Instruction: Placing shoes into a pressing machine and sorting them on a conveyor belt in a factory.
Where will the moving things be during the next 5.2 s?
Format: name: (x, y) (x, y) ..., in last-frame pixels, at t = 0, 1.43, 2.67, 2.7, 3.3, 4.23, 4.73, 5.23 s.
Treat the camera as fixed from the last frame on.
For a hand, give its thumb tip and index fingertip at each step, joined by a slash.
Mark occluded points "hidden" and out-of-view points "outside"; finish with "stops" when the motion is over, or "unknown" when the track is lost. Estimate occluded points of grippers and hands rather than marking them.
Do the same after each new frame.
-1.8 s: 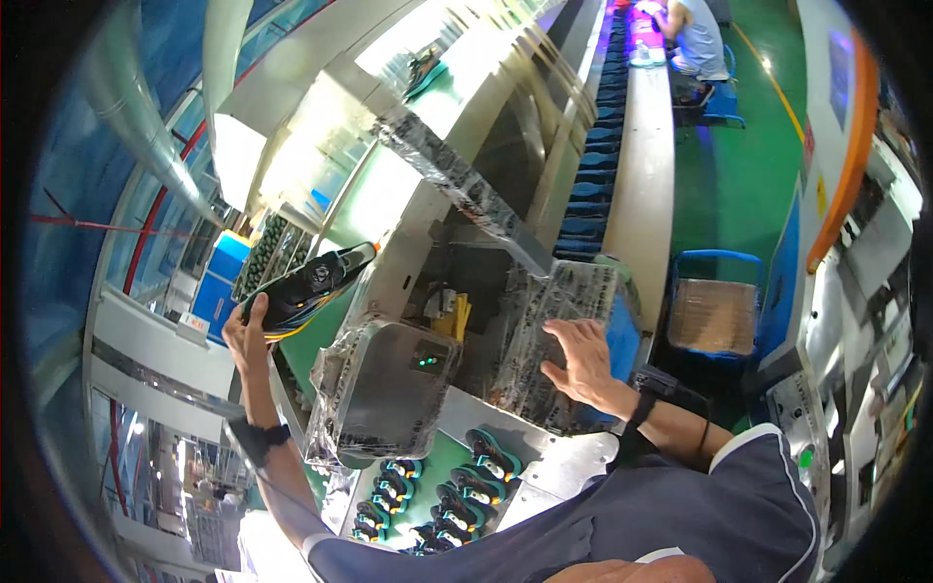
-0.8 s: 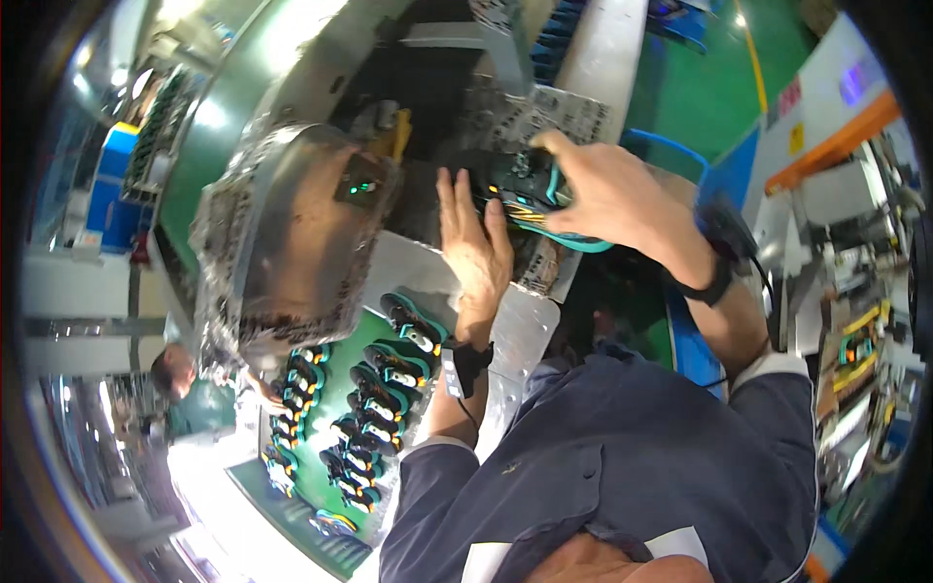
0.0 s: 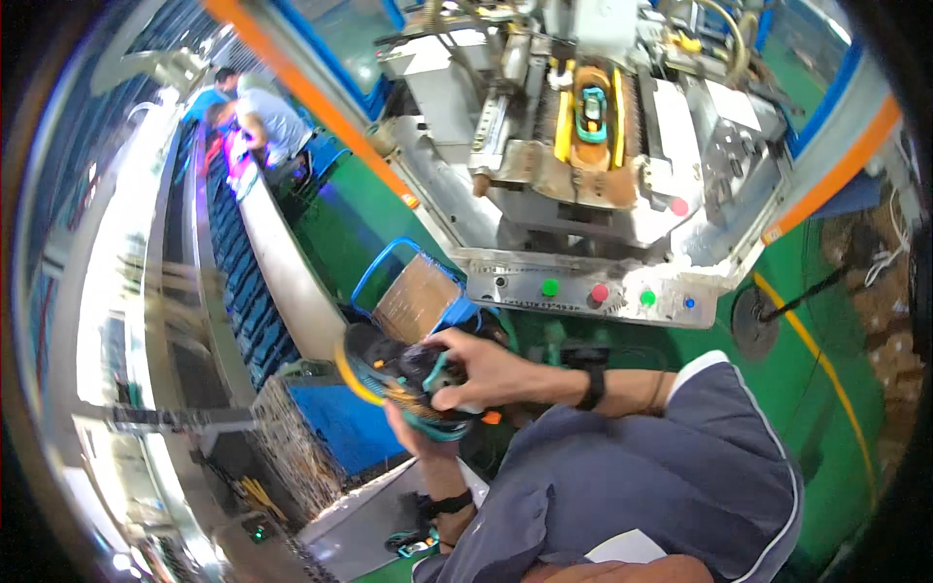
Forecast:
black and teal sneaker: (405, 382) (600, 353) (633, 101) (621, 103) (586, 111) stops
black and teal sneaker: (592, 114) (592, 114) (575, 155) (565, 164) (449, 307) (419, 515) (403, 513) hidden
black and teal sneaker: hidden hidden hidden hidden hidden (412, 544) (412, 544) (433, 521)
left hand: (382, 402)/(407, 363) (584, 358)/(581, 349) (556, 170)/(552, 161) (547, 184)/(542, 170) (455, 342)/(443, 330) (425, 521)/(428, 520) (396, 513)/(390, 531) (432, 504)/(431, 525)
right hand: (440, 404)/(425, 351) (604, 389)/(621, 339) (641, 94)/(655, 89) (631, 94)/(644, 88) (549, 148)/(548, 135) (434, 303)/(425, 295) (316, 410)/(304, 409) (202, 470)/(195, 471)

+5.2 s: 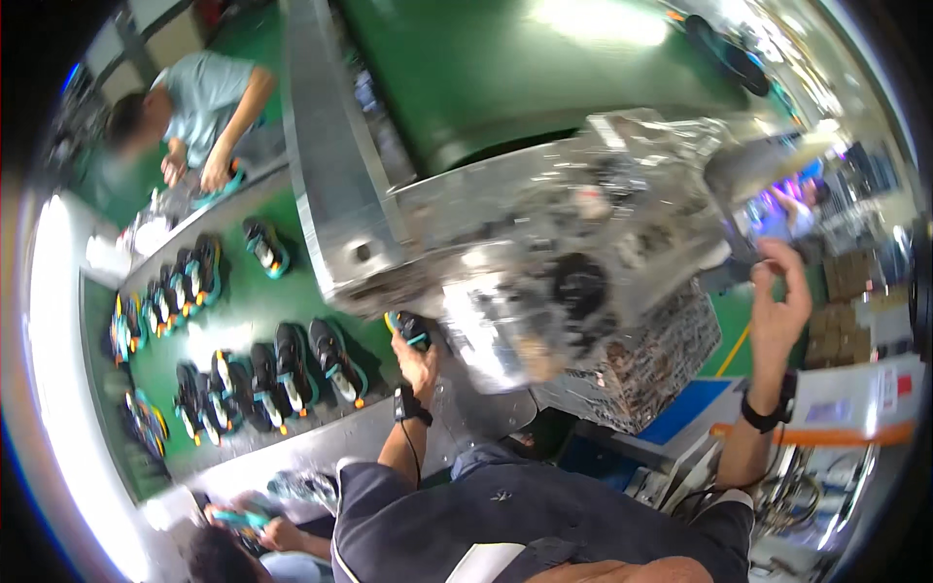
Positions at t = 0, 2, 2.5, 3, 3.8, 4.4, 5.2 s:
black and teal sneaker: (710, 561) (710, 561) (710, 561) (710, 561) (710, 561) (701, 549) (723, 504)
black and teal sneaker: hidden (392, 310) (378, 332) stops
black and teal sneaker: (726, 55) hidden hidden hidden (703, 539) outside (690, 552)
black and teal sneaker: (410, 329) (331, 357) (324, 353) (324, 343) hidden hidden hidden
left hand: (436, 339)/(402, 322) (413, 342)/(379, 324) (346, 375)/(312, 366) (342, 366)/(314, 347) (690, 531)/(688, 524) (691, 559)/(702, 539) (706, 510)/(709, 489)

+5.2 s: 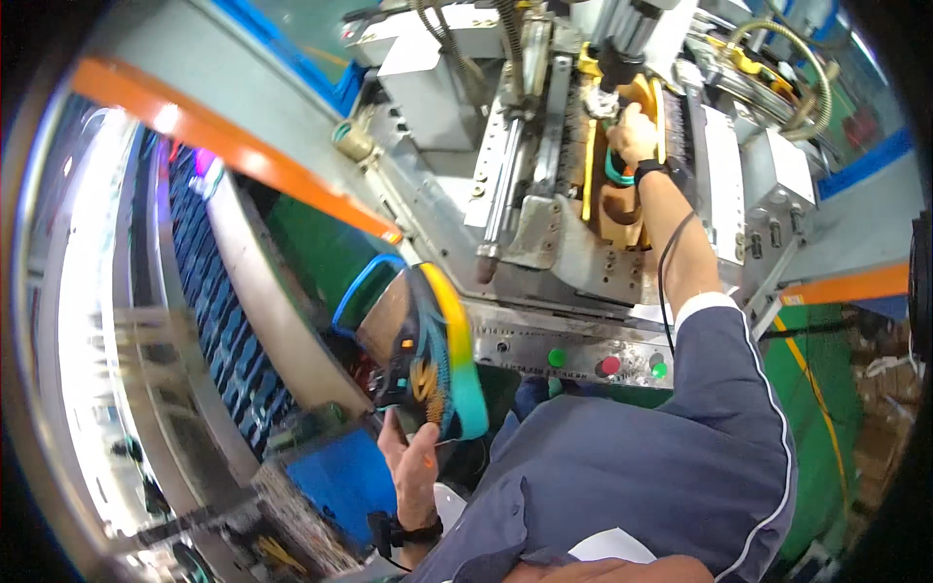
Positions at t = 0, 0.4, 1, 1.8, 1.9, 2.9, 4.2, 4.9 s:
black and teal sneaker: (430, 357) (442, 460) (441, 555) outside outside hidden hidden hidden
black and teal sneaker: (624, 153) (626, 154) (626, 154) hidden hidden hidden (628, 153) (421, 408)
black and teal sneaker: hidden hidden hidden outside outside outside (765, 184) (606, 137)
left hand: (435, 422)/(417, 384) (462, 464)/(454, 448) (459, 535)/(460, 528) (384, 577)/(389, 581) (382, 578)/outside outside/(314, 558) (631, 157)/(622, 148) (424, 451)/(417, 442)
right hand: (619, 125)/(635, 116) (547, 314)/(542, 307) (522, 300)/(518, 292) outside outside (276, 578)/outside (778, 185)/(791, 177) (589, 147)/(601, 113)

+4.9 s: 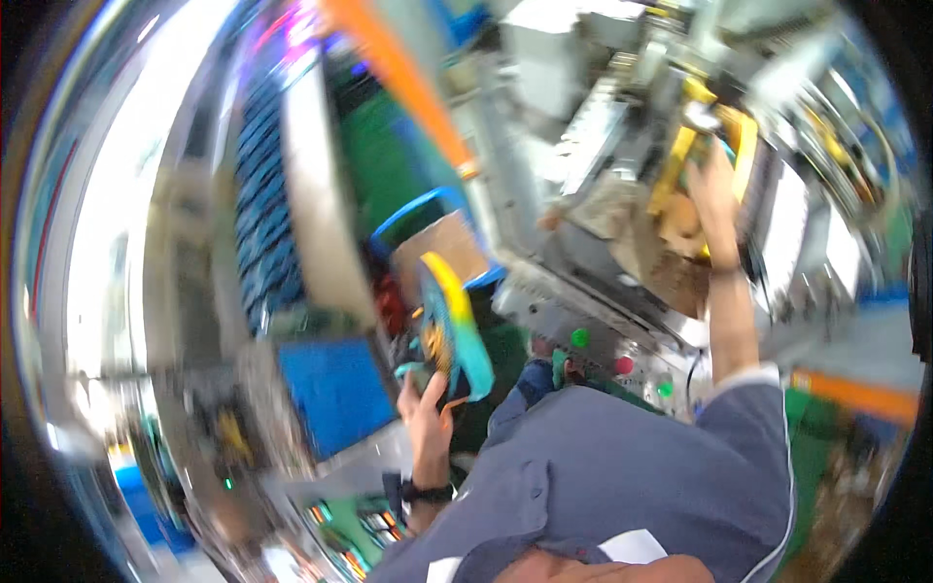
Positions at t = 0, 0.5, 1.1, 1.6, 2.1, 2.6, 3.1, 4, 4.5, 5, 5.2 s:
black and teal sneaker: (446, 332) (464, 437) (352, 502) (332, 519) (317, 514) stops
black and teal sneaker: (709, 157) (724, 182) stops
black and teal sneaker: hidden hidden hidden (179, 486) (179, 486) (176, 486) (166, 487) (272, 439) stops
left hand: (431, 376)/(425, 366) (461, 457)/(461, 447) (351, 506)/(354, 502) (336, 515)/(337, 521) (285, 517)/(285, 531) (183, 481)/(167, 480) (156, 515)/(147, 507) (400, 469)/(406, 466) (455, 443)/(456, 447) (480, 439)/(477, 443) (478, 472)/(474, 476)
right hand: (690, 160)/(711, 135) (574, 291)/(571, 285) (297, 284)/(297, 261) (316, 250)/(320, 226) (310, 252)/(307, 230) (284, 322)/(284, 299) (265, 381)/(237, 343) (478, 376)/(482, 369) (601, 404)/(604, 410) (611, 495)/(610, 501) (624, 512)/(629, 510)

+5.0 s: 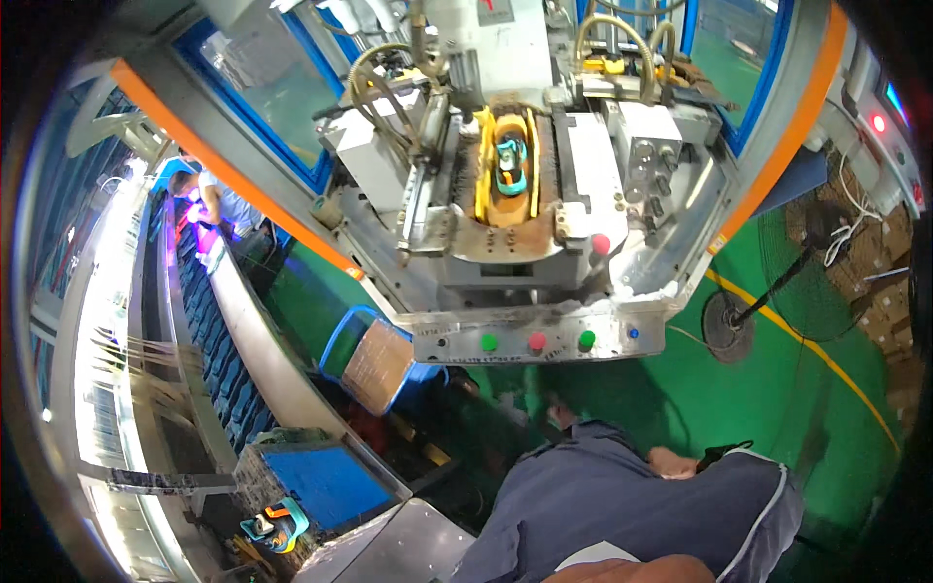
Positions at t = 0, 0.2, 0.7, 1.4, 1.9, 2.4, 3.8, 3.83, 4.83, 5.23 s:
black and teal sneaker: (276, 525) (276, 525) (276, 525) (276, 525) (276, 525) (276, 525) (270, 521) (266, 517) (631, 243) (640, 206)
left hand: (489, 488)/(490, 495) (503, 516)/(503, 522) (513, 535)/(510, 541) (537, 502)/(533, 505) (551, 502)/(548, 506) (532, 500)/(532, 494) (293, 534)/(283, 534) (290, 535)/(280, 534) (510, 174)/(496, 178) (511, 163)/(491, 157)
right hand: (649, 464)/(654, 470) (658, 462)/(665, 458) (663, 444)/(668, 442) (652, 442)/(654, 440) (587, 464)/(591, 457) (531, 416)/(533, 417) (279, 499)/(253, 491) (281, 499)/(255, 487) (648, 265)/(665, 231) (659, 215)/(677, 188)

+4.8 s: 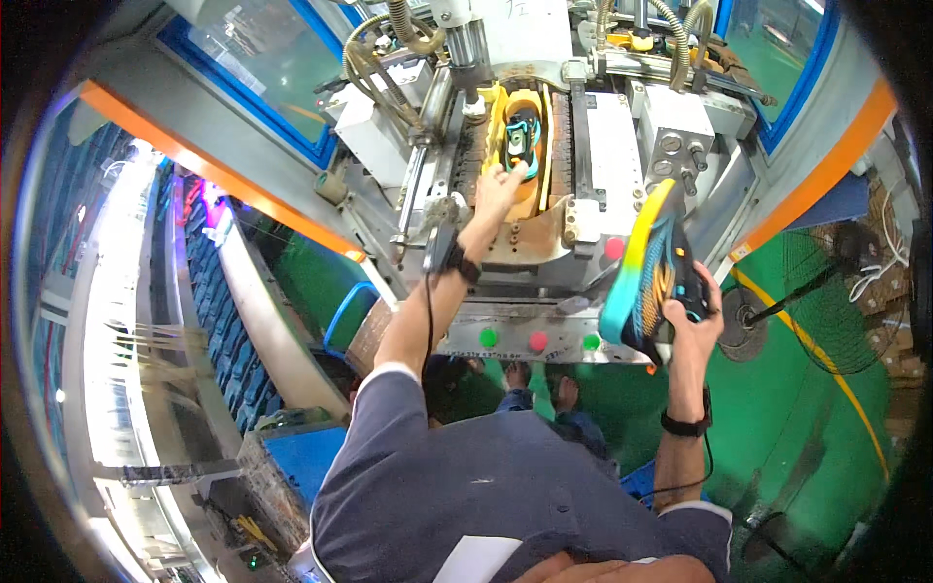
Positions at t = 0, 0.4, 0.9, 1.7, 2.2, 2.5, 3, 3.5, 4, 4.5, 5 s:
black and teal sneaker: (520, 140) (519, 142) (417, 250) (411, 440) (405, 558) outside (404, 579) (404, 579) (404, 579) hidden hidden
black and teal sneaker: (656, 277) (669, 231) (533, 141) (491, 170) (491, 170) hidden hidden hidden hidden hidden hidden
black and teal sneaker: outside outside outside outside outside outside outside outside (177, 549) (273, 497) (279, 504)
left hand: (528, 169)/(511, 169) (528, 151)/(506, 141) (401, 290)/(405, 274) (424, 455)/(429, 450) (422, 555)/(429, 555) (423, 573)/(430, 580) outside outside (217, 577)/(186, 570) (295, 512)/(257, 505) (291, 505)/(257, 509)
right hand: (670, 302)/(692, 266) (688, 247)/(711, 218) (530, 122)/(551, 115) (472, 320)/(469, 318) (479, 307)/(476, 300) (449, 304)/(450, 293) (274, 439)/(267, 438) (273, 482)/(266, 482) (267, 491)/(253, 477) (285, 499)/(259, 470) (279, 504)/(255, 493)

